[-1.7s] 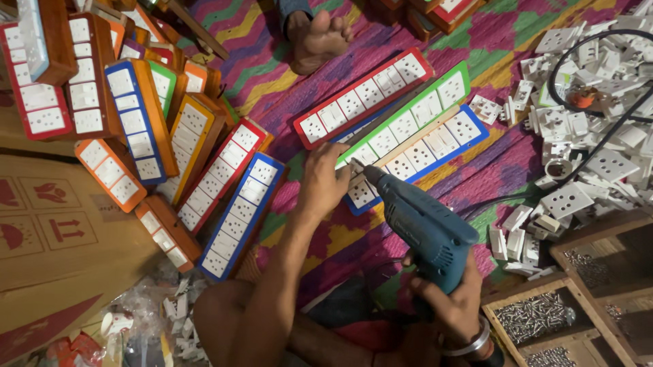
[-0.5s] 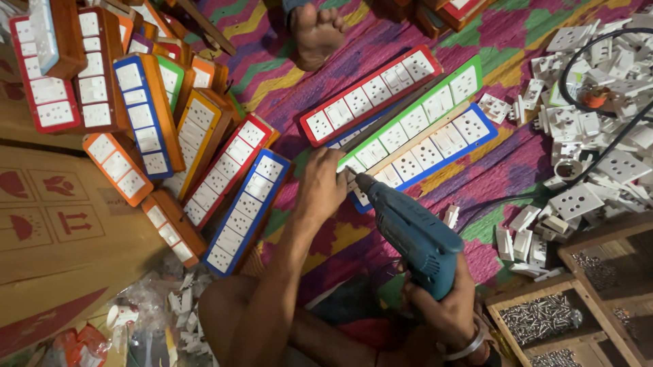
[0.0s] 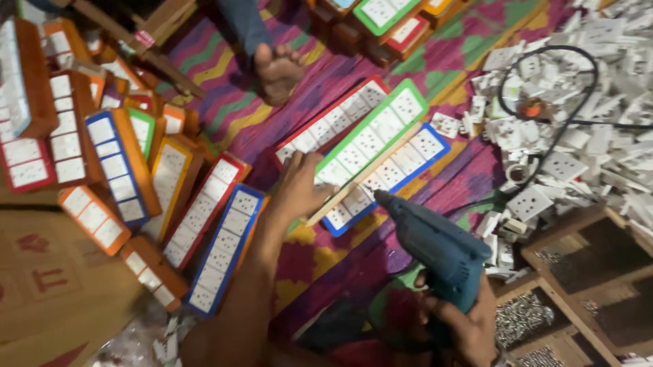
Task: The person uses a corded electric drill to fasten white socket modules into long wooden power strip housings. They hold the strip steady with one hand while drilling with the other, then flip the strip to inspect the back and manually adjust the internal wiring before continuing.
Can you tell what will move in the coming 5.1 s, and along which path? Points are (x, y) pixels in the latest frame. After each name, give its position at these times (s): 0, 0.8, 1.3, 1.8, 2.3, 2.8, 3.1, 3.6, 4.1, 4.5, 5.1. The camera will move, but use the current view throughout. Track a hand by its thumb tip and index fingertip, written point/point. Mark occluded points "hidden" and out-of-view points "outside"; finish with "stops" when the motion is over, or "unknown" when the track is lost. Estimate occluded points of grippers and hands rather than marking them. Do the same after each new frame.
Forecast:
teal corded electric drill: (439, 248) (515, 271) (523, 266) (529, 259) (527, 258) (501, 218) (515, 242) stops
green socket panel: (362, 148) (362, 158) (367, 159) (362, 159) (363, 154) (365, 152) (352, 157) stops
long wooden housing box: (365, 171) (354, 178) stops
left hand: (331, 187)/(319, 157) (388, 125)/(395, 101) (405, 115)/(410, 95) (398, 114)/(404, 100) (396, 120)/(389, 107) (392, 128)/(389, 107) (393, 131)/(390, 108) (393, 129)/(392, 107) stops
right hand: (433, 301)/(443, 254) (497, 316)/(488, 287) (501, 313)/(499, 280) (509, 301)/(503, 274) (513, 299)/(513, 274) (482, 241)/(491, 233) (413, 184)/(417, 181) (425, 178)/(433, 178) (437, 174)/(438, 169) (451, 159)/(456, 152) (404, 127)/(410, 126)

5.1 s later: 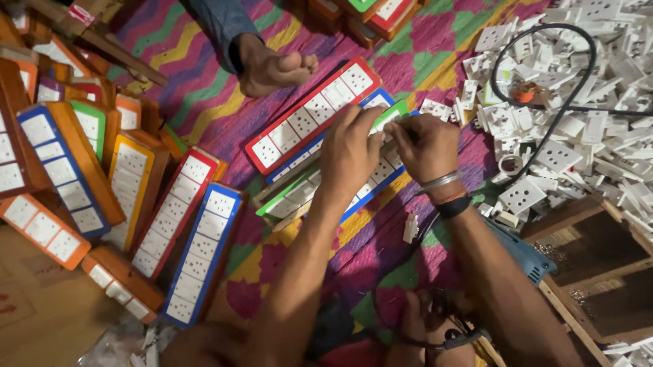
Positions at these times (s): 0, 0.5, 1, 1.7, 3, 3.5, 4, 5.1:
green socket panel: (332, 163) (332, 160) (332, 161) (330, 165) (332, 168) (325, 165) (340, 167) (344, 203)
left hand: (379, 135)/(382, 107) (376, 135)/(381, 107) (378, 134)/(376, 111) (377, 133)/(373, 108) (378, 136)/(373, 110) (375, 131)/(371, 112) (366, 213)/(364, 203) (398, 196)/(396, 187)
right hand: (389, 126)/(396, 124) (389, 119)/(396, 129) (393, 120)/(413, 103) (393, 123)/(401, 121) (391, 126)/(390, 123) (393, 120)/(394, 121) (397, 132)/(407, 113) (420, 207)/(421, 196)

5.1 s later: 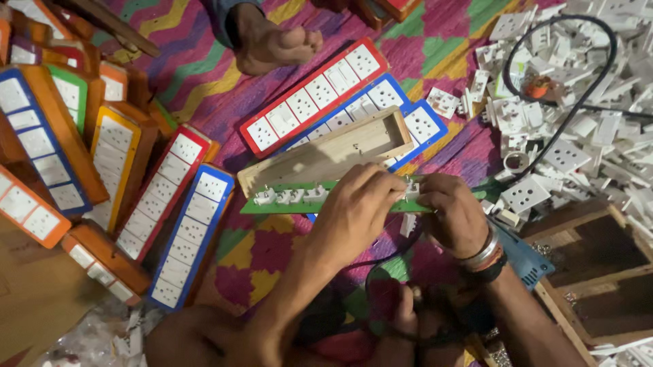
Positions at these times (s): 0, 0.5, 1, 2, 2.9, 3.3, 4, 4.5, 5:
green socket panel: (342, 196) (348, 194) (346, 193) (347, 192) (345, 192) (345, 192) (348, 197) (322, 219) (314, 225)
left hand: (401, 193)/(400, 183) (398, 200)/(399, 193) (404, 199)/(397, 193) (398, 199)/(404, 192) (396, 200)/(396, 192) (398, 200)/(397, 189) (400, 210)/(397, 204) (329, 283)/(329, 280) (366, 287)/(372, 281)
right hand: (420, 205)/(424, 195) (420, 205)/(425, 196) (414, 205)/(421, 197) (415, 206)/(421, 194) (415, 208)/(420, 194) (412, 208)/(418, 194) (414, 220)/(415, 205) (397, 276)/(391, 260) (383, 296)/(374, 276)

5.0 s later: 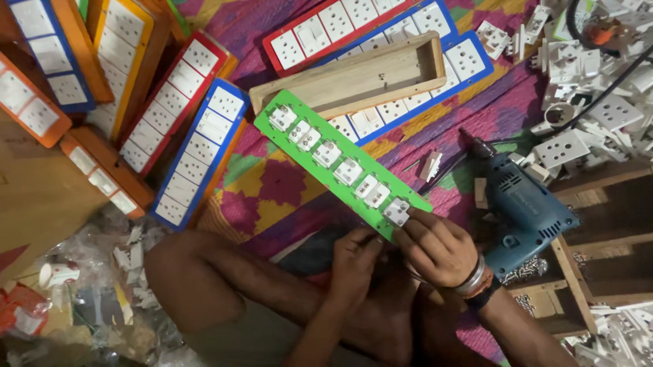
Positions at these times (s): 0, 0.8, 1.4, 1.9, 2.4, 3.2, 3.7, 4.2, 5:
green socket panel: (342, 166) (346, 161) (351, 159) (350, 162) (348, 165) (362, 230) (342, 223) (348, 211) (387, 244)
left hand: (381, 239)/(388, 234) (367, 210)/(393, 211) (369, 210)/(397, 210) (399, 222)/(404, 217) (399, 221)/(405, 215) (301, 291)/(299, 281) (240, 243)/(241, 229) (256, 179)/(288, 160) (363, 201)/(403, 199)
right hand: (405, 249)/(400, 227) (395, 247)/(386, 237) (395, 241)/(390, 231) (420, 224)/(423, 220) (441, 216)/(445, 208) (479, 138)/(477, 129) (461, 196)/(457, 188) (436, 260)/(431, 257) (427, 206)/(424, 202)

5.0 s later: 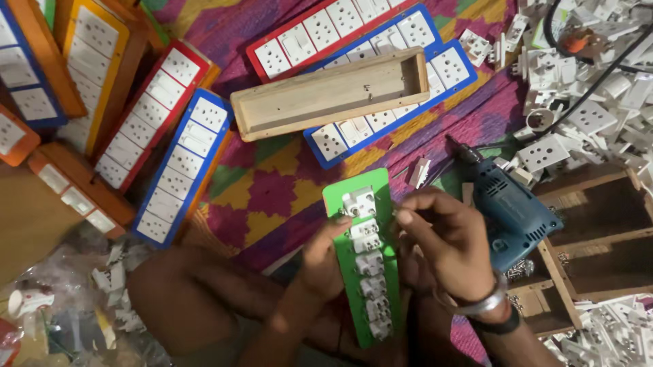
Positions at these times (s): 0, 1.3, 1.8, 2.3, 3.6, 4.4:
green socket panel: (367, 260) (377, 252) stops
left hand: (341, 216)/(383, 211) (363, 221)/(403, 221) (362, 224)/(395, 231) (360, 226)/(393, 231) (362, 213)/(405, 218) (365, 217)/(404, 228)
right hand: (406, 219)/(403, 215) (399, 197)/(402, 192) (398, 196)/(403, 190) (401, 202)/(400, 195) (402, 217)/(409, 189) (425, 262)/(400, 210)

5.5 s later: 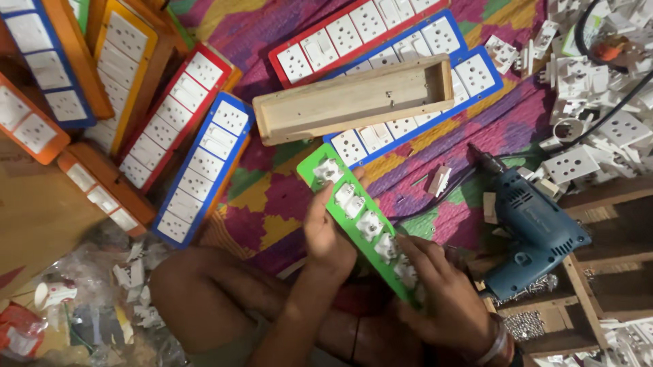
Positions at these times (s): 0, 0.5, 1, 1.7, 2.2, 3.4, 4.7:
teal corded electric drill: (537, 217) (537, 217) (537, 217) (542, 235) (579, 241) (594, 171) (566, 184)
green socket panel: (364, 224) (384, 219) (441, 124) (382, 98) (370, 112) (417, 88) (417, 84)
left hand: (325, 185)/(350, 168) (364, 160)/(358, 140) (494, 100)/(507, 66) (464, 72)/(469, 49) (436, 75)/(441, 51) (497, 47)/(510, 15) (459, 75)/(476, 37)
right hand: (404, 302)/(405, 242) (403, 286)/(382, 254) (523, 280)/(576, 285) (544, 282)/(539, 258) (551, 301)/(569, 244) (585, 236)/(621, 182) (562, 255)/(585, 198)

